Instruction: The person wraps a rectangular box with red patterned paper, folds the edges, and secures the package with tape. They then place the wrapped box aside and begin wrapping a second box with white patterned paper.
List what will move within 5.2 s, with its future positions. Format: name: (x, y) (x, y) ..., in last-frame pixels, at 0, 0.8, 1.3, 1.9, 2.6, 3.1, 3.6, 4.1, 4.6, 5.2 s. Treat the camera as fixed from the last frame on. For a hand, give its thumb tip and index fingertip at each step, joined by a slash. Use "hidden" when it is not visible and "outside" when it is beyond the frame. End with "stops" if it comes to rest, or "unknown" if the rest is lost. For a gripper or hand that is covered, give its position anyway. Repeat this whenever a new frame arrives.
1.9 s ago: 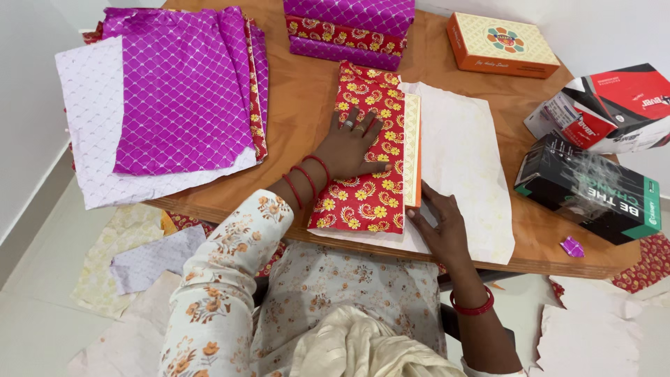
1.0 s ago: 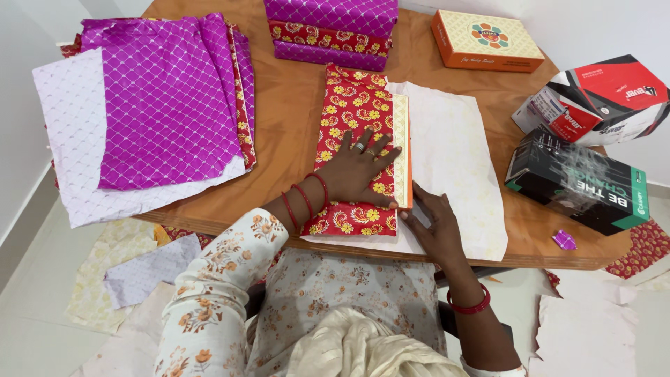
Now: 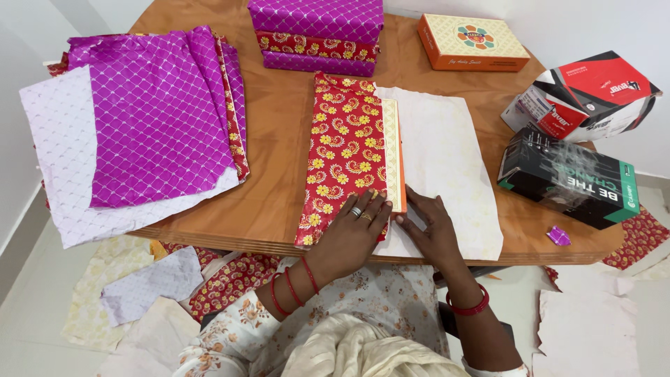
left hand: (373, 233)/(385, 201) (377, 234)/(387, 204) (389, 244)/(387, 205) (392, 252)/(389, 207) (394, 255)/(391, 207) (313, 142)/(301, 122) (325, 108)/(317, 96) (322, 108)/(311, 93) (323, 108)/(314, 91) (346, 137)/(317, 96)
right hand: (396, 219)/(405, 187) (395, 220)/(403, 187) (397, 218)/(405, 187) (378, 92)/(394, 98) (374, 101)/(378, 99) (376, 101)/(379, 99) (372, 96)/(376, 101) (370, 101)/(376, 103) (371, 102)/(376, 103) (380, 88)/(377, 101)

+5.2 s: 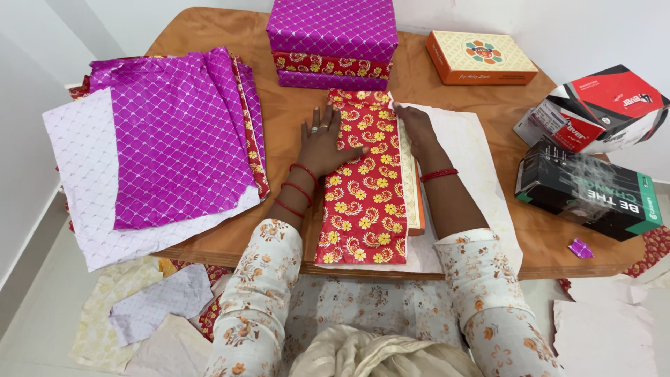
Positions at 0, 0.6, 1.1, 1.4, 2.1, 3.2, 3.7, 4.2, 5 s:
red floral wrapping paper: (381, 178) (380, 178) (381, 179) (383, 178) (393, 184) (397, 180) (397, 176) (381, 183) (382, 174)
left hand: (365, 152)/(334, 111) (370, 160)/(351, 115) (393, 173)/(378, 125) (394, 172)/(379, 123) (399, 173)/(383, 127) (400, 171)/(383, 123) (400, 170)/(383, 121) (392, 166)/(381, 126) (375, 146)/(371, 133)
right hand: (396, 103)/(393, 115) (415, 92)/(397, 109) (416, 92)/(400, 106) (428, 96)/(415, 110) (463, 204)/(505, 198) (472, 190)/(500, 184) (492, 155)/(508, 154) (390, 139)/(399, 135) (390, 143)/(405, 125)

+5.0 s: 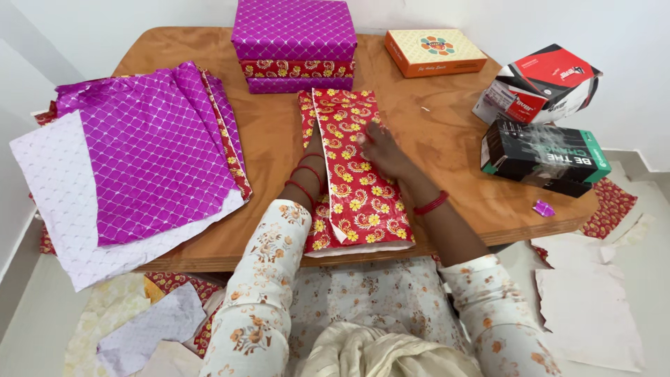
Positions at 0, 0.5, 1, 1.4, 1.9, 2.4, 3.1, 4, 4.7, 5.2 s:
left hand: (345, 145)/(340, 134) (329, 118)/(328, 101) (301, 102)/(309, 95) (307, 105)/(313, 97) (329, 155)/(307, 138) (332, 157)/(327, 143) (329, 161)/(329, 144) (350, 190)/(338, 159) (333, 228)/(340, 160) (337, 226)/(337, 159)
right hand: (357, 139)/(370, 122) (345, 151)/(361, 124) (334, 176)/(348, 133) (322, 177)/(342, 135) (328, 172)/(341, 134) (331, 166)/(340, 135) (381, 201)/(370, 176) (368, 232)/(368, 196) (369, 224)/(366, 195) (368, 223)/(366, 194)

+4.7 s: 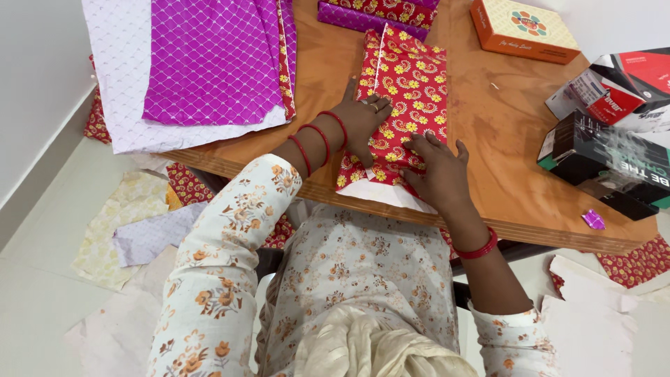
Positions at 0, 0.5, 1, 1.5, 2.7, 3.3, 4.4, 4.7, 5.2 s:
left hand: (363, 171)/(388, 107) (367, 171)/(386, 104) (368, 172)/(386, 103) (369, 173)/(388, 104) (370, 173)/(387, 103) (369, 174)/(387, 104) (373, 168)/(345, 110) (369, 172)/(332, 145) (383, 174)/(368, 174)
right hand: (401, 175)/(406, 146) (400, 175)/(406, 145) (418, 171)/(447, 142) (426, 180)/(444, 184) (419, 179)/(422, 174) (414, 177)/(433, 168) (418, 177)/(389, 122) stops

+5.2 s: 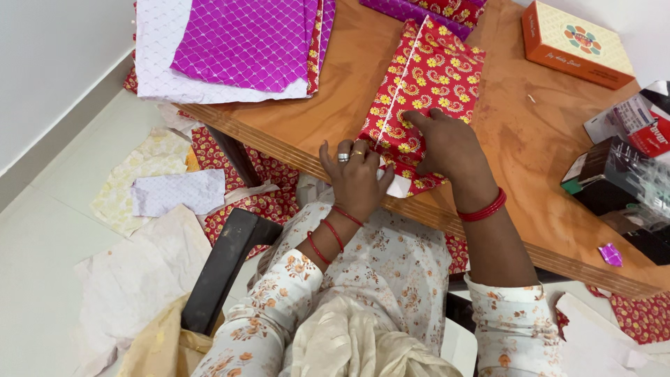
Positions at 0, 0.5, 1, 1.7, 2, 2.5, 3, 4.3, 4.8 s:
left hand: (390, 166)/(375, 163) (377, 166)/(376, 155) (362, 171)/(359, 165) (365, 169)/(367, 161) (368, 175)/(373, 167) (378, 172)/(370, 167) (378, 163)/(372, 165) (375, 168)/(378, 157) (381, 171)/(382, 157)

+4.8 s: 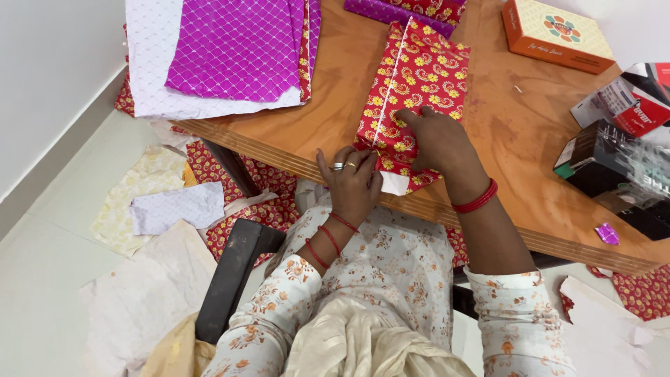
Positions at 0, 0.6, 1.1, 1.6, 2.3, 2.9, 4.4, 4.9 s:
left hand: (377, 170)/(377, 156) (372, 159)/(375, 157) (371, 156)/(406, 109) (375, 159)/(411, 106) (375, 160)/(407, 119) (377, 146)/(424, 155) (381, 147)/(407, 165) (379, 152)/(408, 169)
right hand: (419, 173)/(399, 115) (419, 172)/(399, 116) (416, 172)/(404, 119) (415, 174)/(404, 114) (414, 188)/(423, 168) (417, 171)/(432, 156) (354, 214)/(363, 182) (336, 192)/(351, 160)

